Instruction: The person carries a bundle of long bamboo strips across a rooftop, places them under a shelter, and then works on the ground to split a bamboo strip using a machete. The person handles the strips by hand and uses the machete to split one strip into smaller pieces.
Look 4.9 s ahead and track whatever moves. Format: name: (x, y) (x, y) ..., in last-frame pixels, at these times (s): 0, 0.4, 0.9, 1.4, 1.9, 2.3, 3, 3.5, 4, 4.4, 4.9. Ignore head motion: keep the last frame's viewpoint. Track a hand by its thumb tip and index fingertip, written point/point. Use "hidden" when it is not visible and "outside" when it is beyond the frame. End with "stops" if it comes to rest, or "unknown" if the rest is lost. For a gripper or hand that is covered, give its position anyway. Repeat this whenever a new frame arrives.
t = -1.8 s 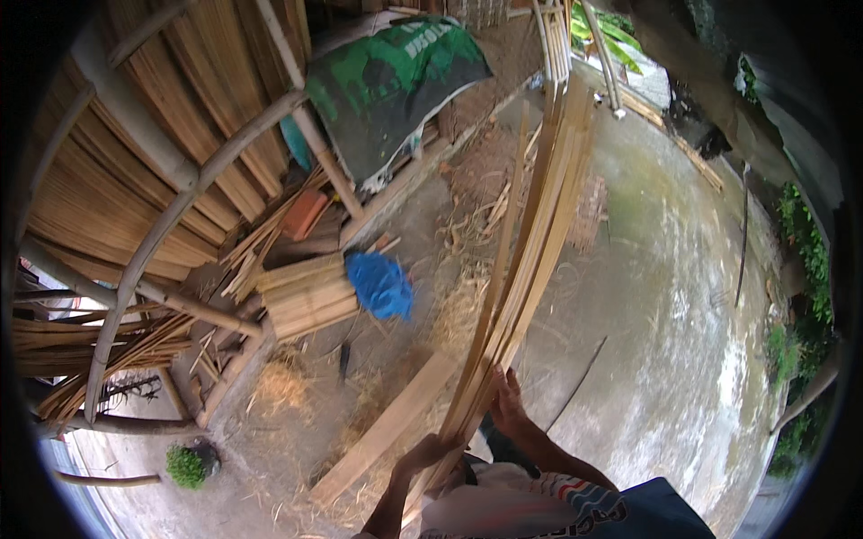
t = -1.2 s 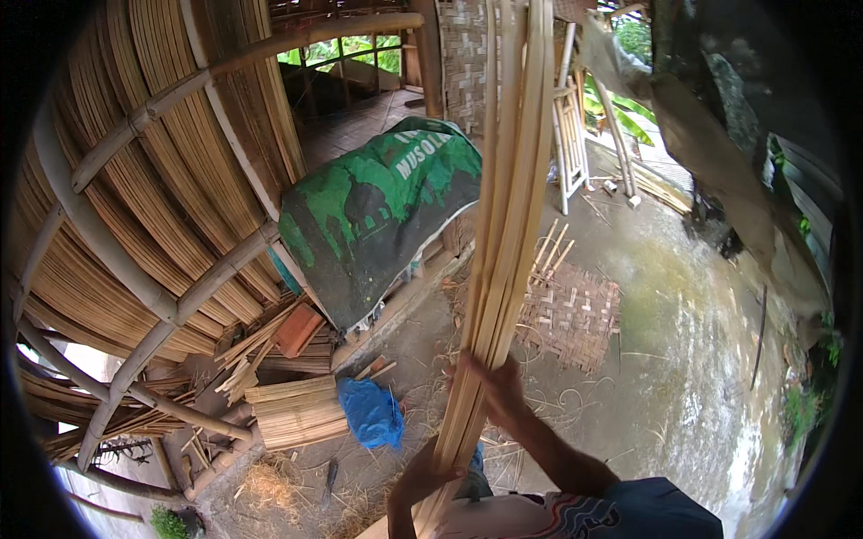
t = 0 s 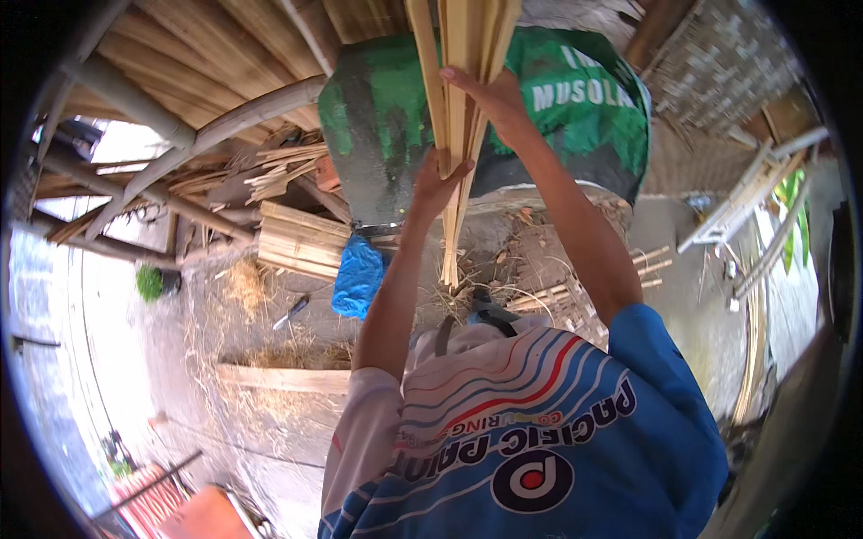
bundle of long bamboo strips: (462, 108) (450, 97) (458, 124) (486, 149) (486, 149) (486, 149) hidden hidden hidden hidden hidden
machete with black handle: (291, 313) (291, 313) (291, 313) (291, 313) (291, 313) (291, 313) (291, 313) (291, 313) (289, 302) (266, 338) (347, 449)
left hand: (470, 164)/(451, 148) (437, 247)/(432, 244) (460, 446)/(465, 444) (397, 433)/(399, 431) (380, 409)/(388, 412) (359, 410)/(370, 412) (374, 384)/(386, 379) (371, 395)/(376, 391) (380, 420)/(384, 419) (368, 419)/(374, 418) (336, 389)/(348, 410)
right hand: (443, 78)/(454, 67) (448, 73)/(480, 45) (467, 85)/(501, 66) (466, 204)/(474, 205) (323, 330)/(327, 322) (327, 339)/(330, 335) (296, 347)/(294, 341) (286, 301)/(285, 296) (297, 296)/(287, 293) (279, 329)/(268, 325) (343, 434)/(339, 438)

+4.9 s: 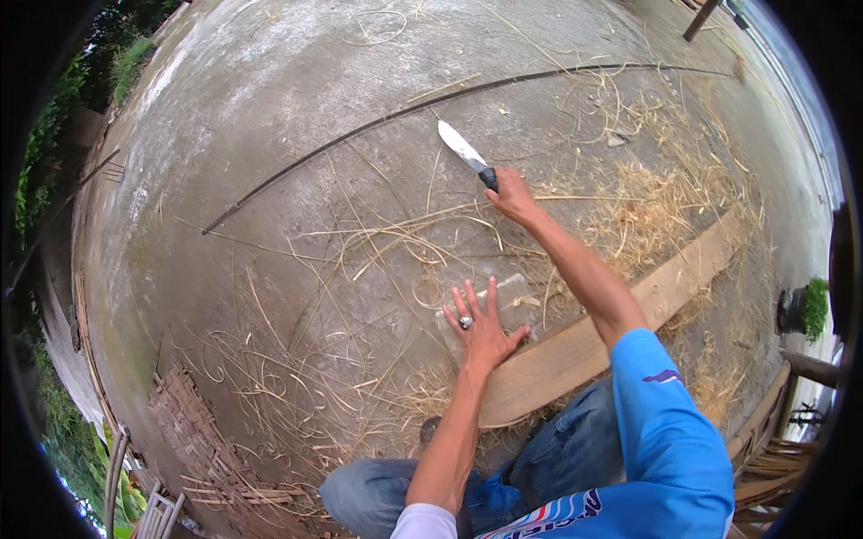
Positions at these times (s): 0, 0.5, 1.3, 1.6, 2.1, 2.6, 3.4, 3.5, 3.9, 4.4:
machete with black handle: (469, 155) (447, 126) (584, 234) (612, 257) (708, 308) (665, 331) (610, 336) (598, 341) (579, 349) (573, 354)
long thin bamboo strip: (431, 101) (419, 87) (640, 262) (655, 281) (628, 366) (590, 356) (569, 403) (567, 420) (572, 467) (582, 475)
left hand: (530, 330)/(489, 281) (538, 334)/(490, 284) (414, 380)/(403, 370) (425, 383)/(407, 369) (439, 416)/(431, 429) (435, 417)/(424, 434) (458, 437)/(443, 447) (461, 438)/(445, 445) (473, 439)/(457, 443) (472, 435)/(455, 438)
right hand: (488, 193)/(496, 177) (454, 163)/(466, 143) (591, 296)/(604, 273) (618, 313)/(628, 292) (699, 335)/(693, 323) (637, 366)/(638, 368) (606, 383)/(612, 374) (596, 390)/(603, 379) (581, 397)/(592, 383) (576, 391)/(584, 387)

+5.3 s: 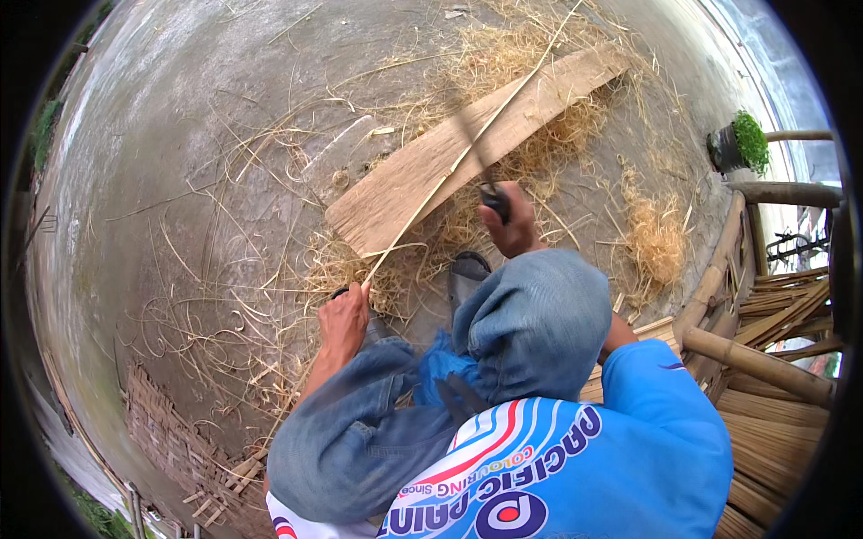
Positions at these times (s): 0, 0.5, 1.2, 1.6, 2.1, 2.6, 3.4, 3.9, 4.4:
machete with black handle: (479, 158) (466, 151) (436, 142) (405, 171) (487, 185) (446, 187) (445, 167) (431, 178) (436, 178)
long thin bamboo strip: (442, 183) (442, 186) (299, 271) (259, 161) (353, 198) (388, 245) (391, 243) (388, 246) (373, 270)
left hand: (369, 285)/(356, 299) (366, 284)/(354, 296) (346, 263)/(332, 238) (299, 212)/(298, 202) (342, 210)/(347, 215) (367, 278)/(358, 288) stops
right hand: (480, 208)/(489, 196) (473, 207)/(482, 206) (447, 208)/(458, 187) (417, 236)/(425, 227) (477, 228)/(483, 235) (463, 223)/(477, 218) (462, 216)/(471, 227) stops

